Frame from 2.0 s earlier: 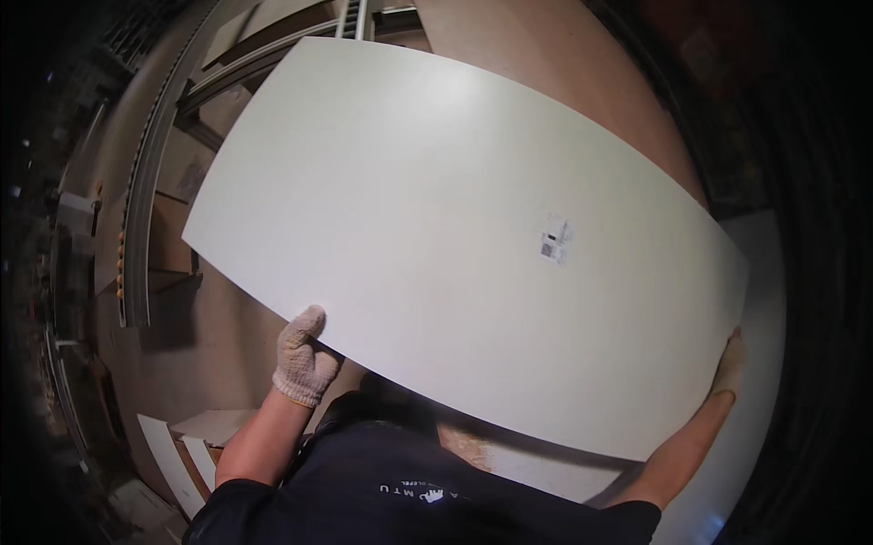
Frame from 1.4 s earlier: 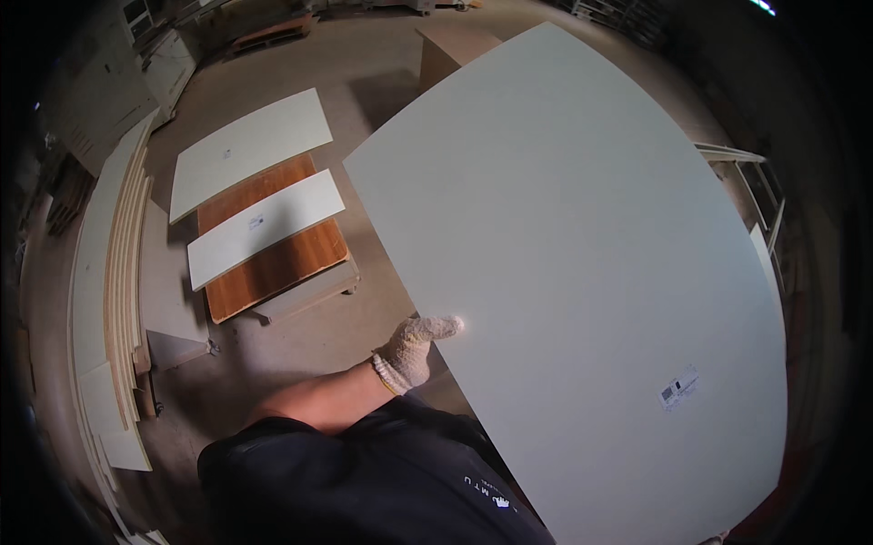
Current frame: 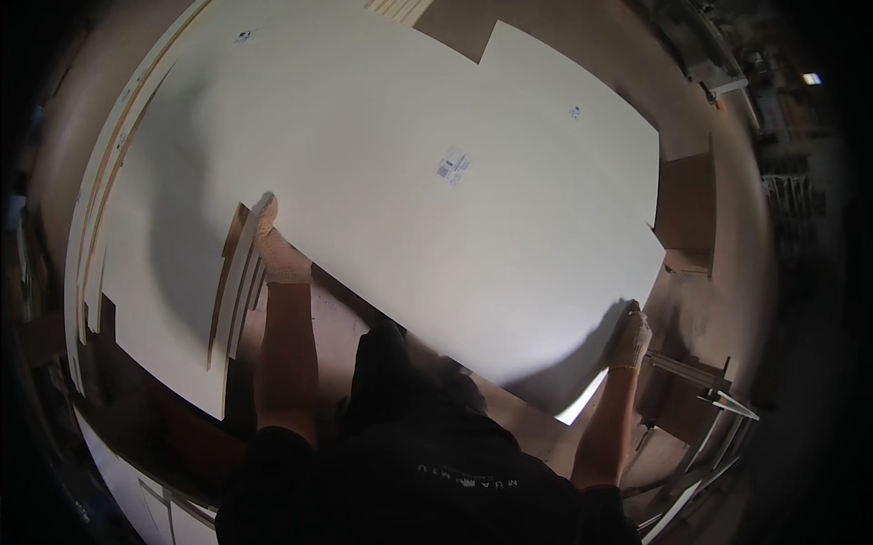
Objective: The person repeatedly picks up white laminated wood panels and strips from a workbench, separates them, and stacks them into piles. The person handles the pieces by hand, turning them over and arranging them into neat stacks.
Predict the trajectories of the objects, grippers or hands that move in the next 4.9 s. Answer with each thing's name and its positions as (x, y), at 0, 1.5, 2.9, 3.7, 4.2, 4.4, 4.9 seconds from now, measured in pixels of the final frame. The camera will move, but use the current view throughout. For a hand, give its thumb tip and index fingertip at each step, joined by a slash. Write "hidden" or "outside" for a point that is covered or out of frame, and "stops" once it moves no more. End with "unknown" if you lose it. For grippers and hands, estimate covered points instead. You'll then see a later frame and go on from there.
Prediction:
large white panel: (450, 204) (316, 112) (284, 98) (280, 87) (298, 101) (337, 105) (417, 137)
left hand: (270, 201)/(283, 185) (241, 160)/(259, 148) (221, 150)/(239, 143) (217, 132)/(234, 128) (236, 131)/(252, 128) (249, 162)/(264, 160) (255, 199)/(280, 198)
right hand: (634, 301)/(622, 310) (524, 236)/(510, 237) (472, 210)/(460, 215) (475, 220)/(463, 219) (493, 231)/(480, 229) (521, 235)/(518, 251) (575, 256)/(561, 264)

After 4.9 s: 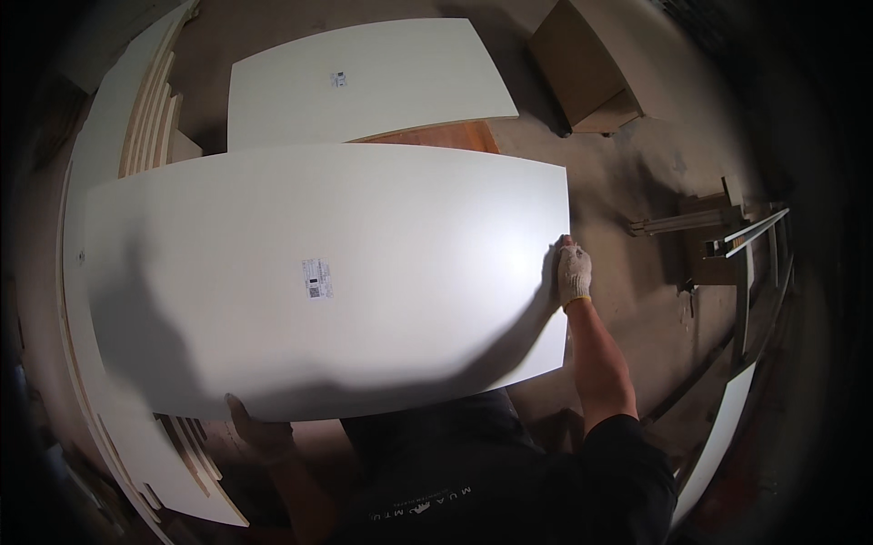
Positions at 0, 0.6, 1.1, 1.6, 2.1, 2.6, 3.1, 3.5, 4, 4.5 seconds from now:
large white panel: (334, 279) (440, 184) (412, 101) (401, 80) (616, 148) stops
left hand: (229, 399)/(247, 374) (327, 261)/(331, 252) (322, 165)/(334, 165) (413, 181)/(391, 165) (396, 144)/(387, 130) (639, 361)/(640, 356) (685, 438)/(679, 438) (691, 435)/(689, 439) (675, 443)/(685, 434) (689, 438)/(683, 438)
right hand: (565, 240)/(553, 251) (630, 161)/(623, 171) (586, 79)/(590, 92) (554, 79)/(564, 74) (553, 297)/(565, 275) (632, 471)/(646, 466) (628, 513)/(631, 510) stops

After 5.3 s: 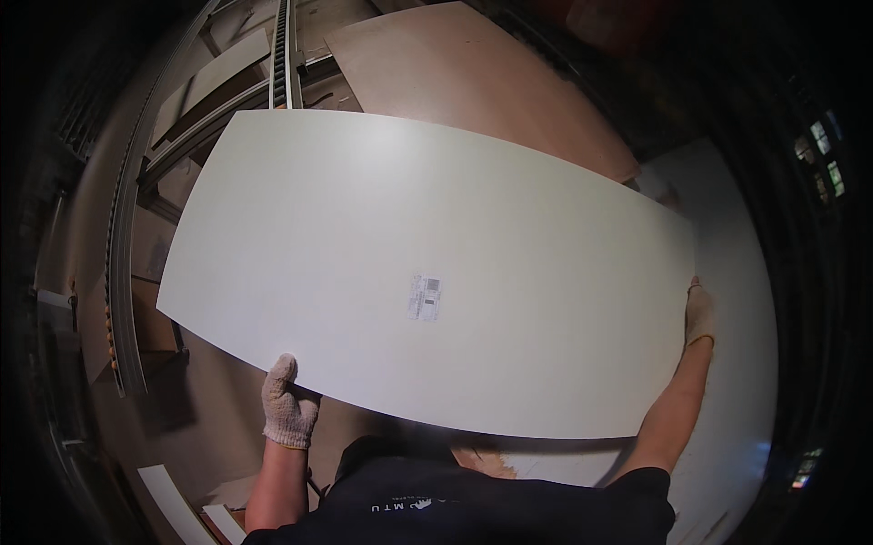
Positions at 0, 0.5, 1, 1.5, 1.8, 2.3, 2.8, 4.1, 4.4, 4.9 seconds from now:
large white panel: (430, 272) (373, 397) (363, 457) (324, 512) (327, 507) (346, 474) (368, 413) (333, 460) (331, 471) (333, 480)
narrow white panel: (225, 525) (225, 525) (225, 525) (225, 525) (225, 525) (225, 525) outside outside outside outside
left hand: (281, 361)/(291, 347) (281, 515)/(286, 506) outside outside outside outside outside outside unknown
right hand: (696, 274)/(692, 289) (665, 363)/(653, 370) (698, 324)/(680, 313) (414, 343)/(437, 282) (218, 342)/(265, 299) (367, 255)/(408, 246) (427, 220)/(438, 215) (245, 348)/(273, 341) (230, 374)/(249, 358) (206, 402)/(220, 386)

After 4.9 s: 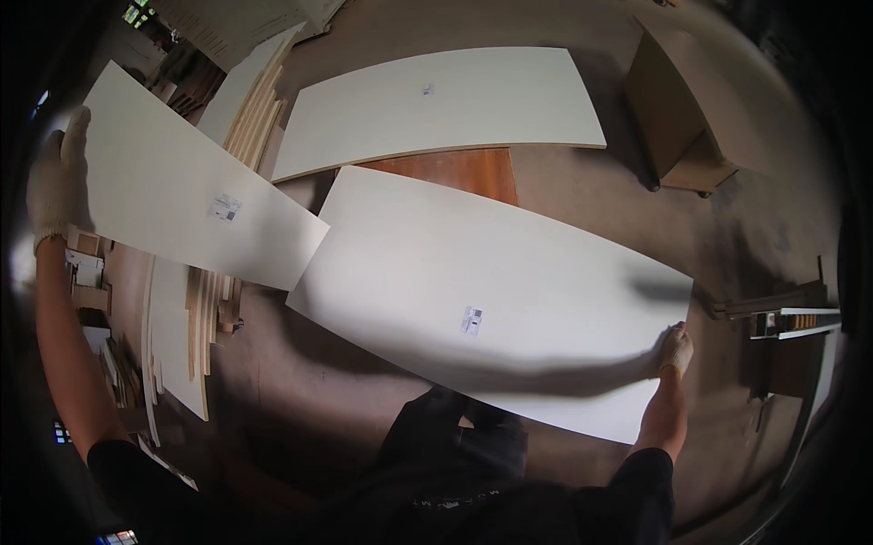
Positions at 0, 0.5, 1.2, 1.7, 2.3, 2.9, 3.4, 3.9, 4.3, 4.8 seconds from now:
large white panel: (477, 293) (464, 253) (469, 248) (458, 235) (518, 409) stops
narrow white panel: (198, 198) (220, 197) (239, 210) (208, 201) (249, 40) (382, 204) (507, 428) stops
left hand: (75, 152)/(79, 115) (74, 139)/(64, 121) (75, 165)/(69, 162) (71, 187)/(65, 166) (107, 139)/(107, 135) (318, 238)/(307, 255) (379, 273)/(359, 260) (641, 395)/(643, 380) (698, 528)/(701, 523) outside
right hand: (682, 322)/(675, 333) (652, 219)/(652, 241) (641, 250)/(638, 268) (635, 274)/(641, 296) (508, 256)/(482, 258) (551, 212)/(561, 217) (505, 356)/(517, 346) outside outside outside

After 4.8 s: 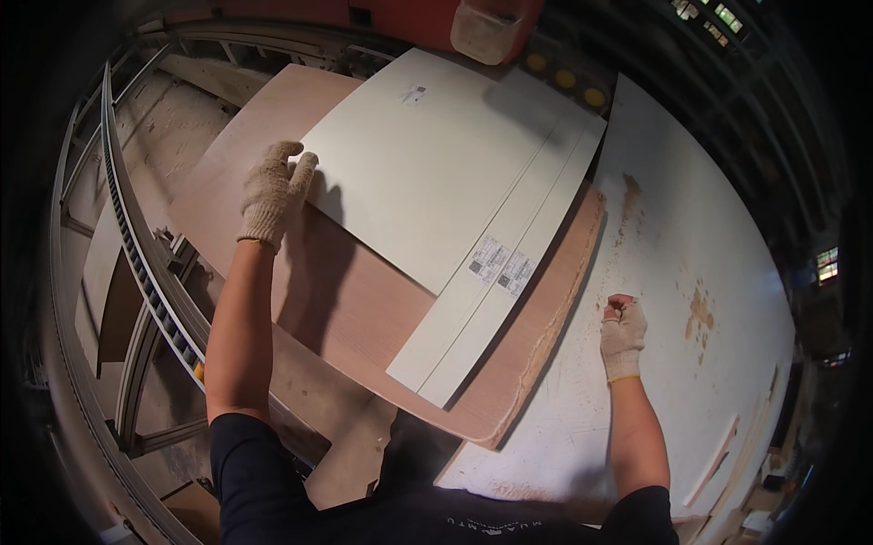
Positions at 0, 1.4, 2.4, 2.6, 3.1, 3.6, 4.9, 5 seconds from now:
square white panel: (423, 163) (436, 174) (609, 304) (678, 316) (644, 430) (636, 439) (637, 478) (637, 478)
thin white strip: (488, 256) (488, 256) (575, 415) (620, 436) (628, 420) (641, 414) (591, 468) (587, 479)
thin white strip: (516, 270) (516, 270) (558, 425) (601, 447) (606, 418) (632, 399) (567, 458) (562, 468)
wooden stick with blade: (712, 461) (712, 461) (712, 461) (712, 461) (712, 461) (712, 461) (705, 509) (673, 535)
left hand: (314, 157)/(300, 147) (334, 140)/(321, 129) (571, 156)/(521, 140) (701, 195)/(661, 156) (733, 337)/(722, 312) (702, 374)/(701, 364) (638, 371)/(644, 328) (639, 373)/(646, 332)
right hand: (607, 310)/(611, 300) (596, 270)/(609, 252) (621, 386)/(611, 373) (616, 420)/(611, 406) (554, 394)/(539, 365) (585, 363)/(569, 346) (677, 525)/(684, 509) outside/(641, 541)

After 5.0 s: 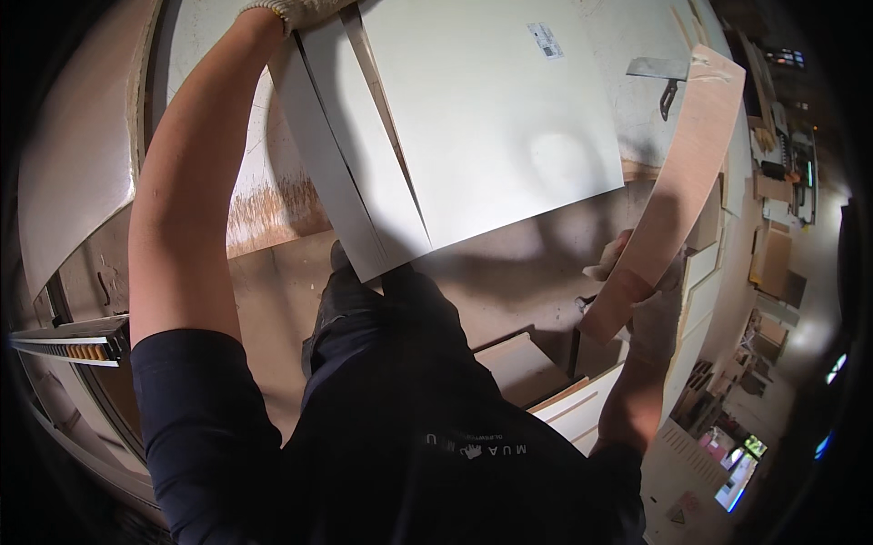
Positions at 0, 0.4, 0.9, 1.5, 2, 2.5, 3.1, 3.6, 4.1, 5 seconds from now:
square white panel: (498, 109) (498, 109) (498, 109) (498, 109) (498, 109) (498, 109) (498, 109) (581, 63) (698, 134) (709, 315)
thin white strip: (366, 143) (374, 129) (372, 127) (345, 103) (345, 103) (345, 103) (350, 89) (302, 38) hidden hidden
thin white strip: (322, 157) (353, 138) (378, 133) (364, 123) (332, 101) (275, 141) (262, 115) (212, 46) hidden hidden
wooden stick with blade: (678, 191) (481, 266) (490, 302) (441, 295) (491, 102) (629, 62) (650, 81) (650, 81) hidden hidden
left hand: outside outside outside outside outside (259, 55)/(227, 22) (309, 17)/(256, 1) outside outside (742, 90)/(731, 82)
right hand: (622, 277)/(628, 224) (497, 359)/(506, 302) (548, 383)/(563, 314) (470, 366)/(485, 339) (605, 269)/(617, 184) (630, 103)/(647, 87) (528, 193)/(516, 195) (551, 127)/(527, 113) (677, 158)/(663, 148) (685, 317)/(685, 318)

